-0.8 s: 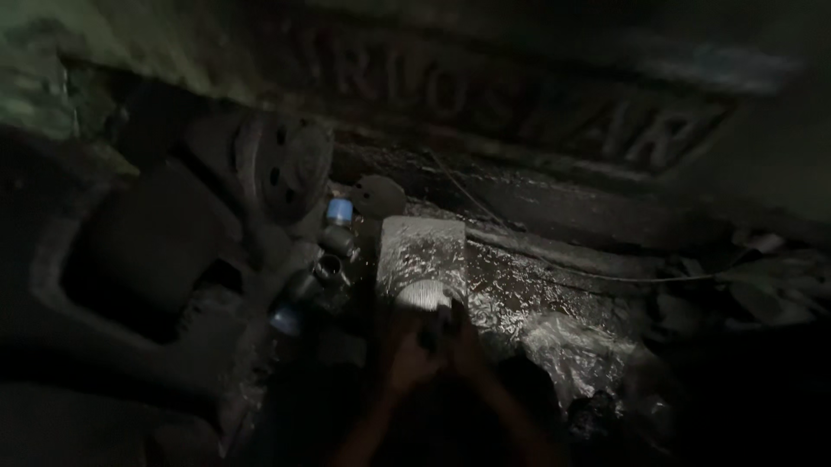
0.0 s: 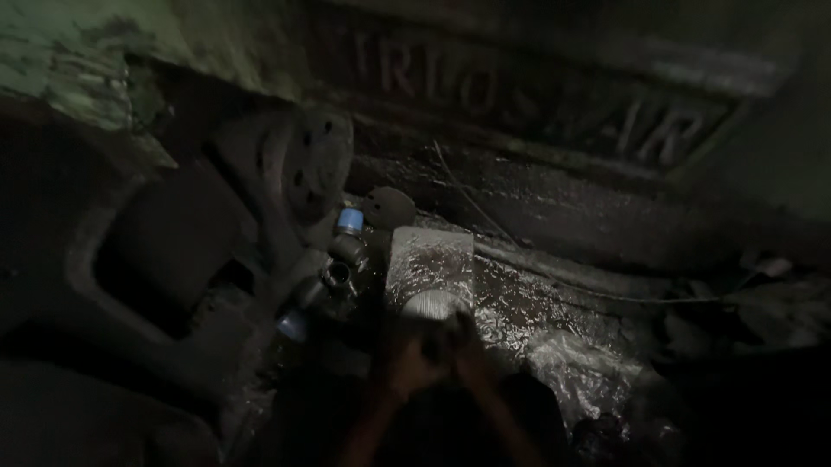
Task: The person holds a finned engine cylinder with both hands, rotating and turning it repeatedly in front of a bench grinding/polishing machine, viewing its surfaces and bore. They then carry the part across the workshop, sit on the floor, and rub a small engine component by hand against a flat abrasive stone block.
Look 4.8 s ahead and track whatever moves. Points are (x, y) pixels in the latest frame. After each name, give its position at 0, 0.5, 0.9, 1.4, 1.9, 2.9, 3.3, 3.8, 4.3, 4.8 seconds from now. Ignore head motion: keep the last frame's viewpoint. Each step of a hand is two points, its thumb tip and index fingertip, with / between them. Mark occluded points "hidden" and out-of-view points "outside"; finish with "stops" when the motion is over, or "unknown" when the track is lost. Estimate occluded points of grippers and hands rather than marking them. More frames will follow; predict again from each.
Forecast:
round flanged metal engine component: (438, 327) (440, 337) (438, 328) (434, 342) (437, 331) (440, 293) (447, 304) (448, 302) (445, 286) (438, 273)
left hand: (449, 338)/(441, 328) (454, 355)/(440, 337) (452, 348)/(440, 328) (447, 365)/(437, 340) (444, 355)/(434, 338) (452, 319)/(436, 292) (459, 329)/(446, 301) (456, 329)/(444, 300) (453, 289)/(443, 290) (452, 280)/(441, 272)
right hand: (439, 324)/(452, 299) (437, 336)/(454, 304) (441, 319)/(460, 288) (432, 334)/(453, 305) (433, 327)/(449, 303) (439, 285)/(458, 261) (442, 297)/(463, 274) (446, 298)/(467, 267) (440, 290)/(458, 273) (435, 286)/(460, 257)

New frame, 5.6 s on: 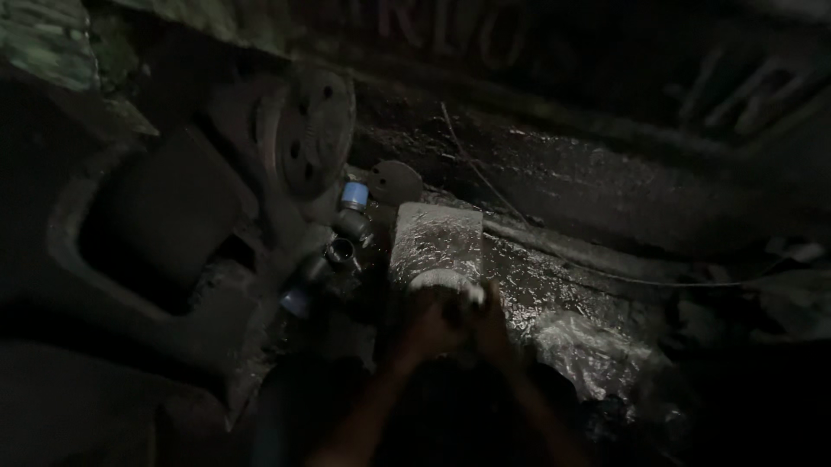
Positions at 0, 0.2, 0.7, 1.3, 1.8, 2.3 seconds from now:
round flanged metal engine component: (451, 300) (446, 288) (443, 305) (448, 305) (456, 294) (444, 275)
left hand: (470, 310)/(460, 299) (458, 301)/(449, 287) (459, 318)/(450, 301) (467, 329)/(457, 294) (477, 304)/(466, 266) (448, 273)/(442, 239)
right hand: (460, 290)/(471, 277) (444, 283)/(466, 251) (450, 293)/(466, 271) (460, 301)/(476, 278) (451, 294)/(481, 264) (446, 271)/(452, 239)

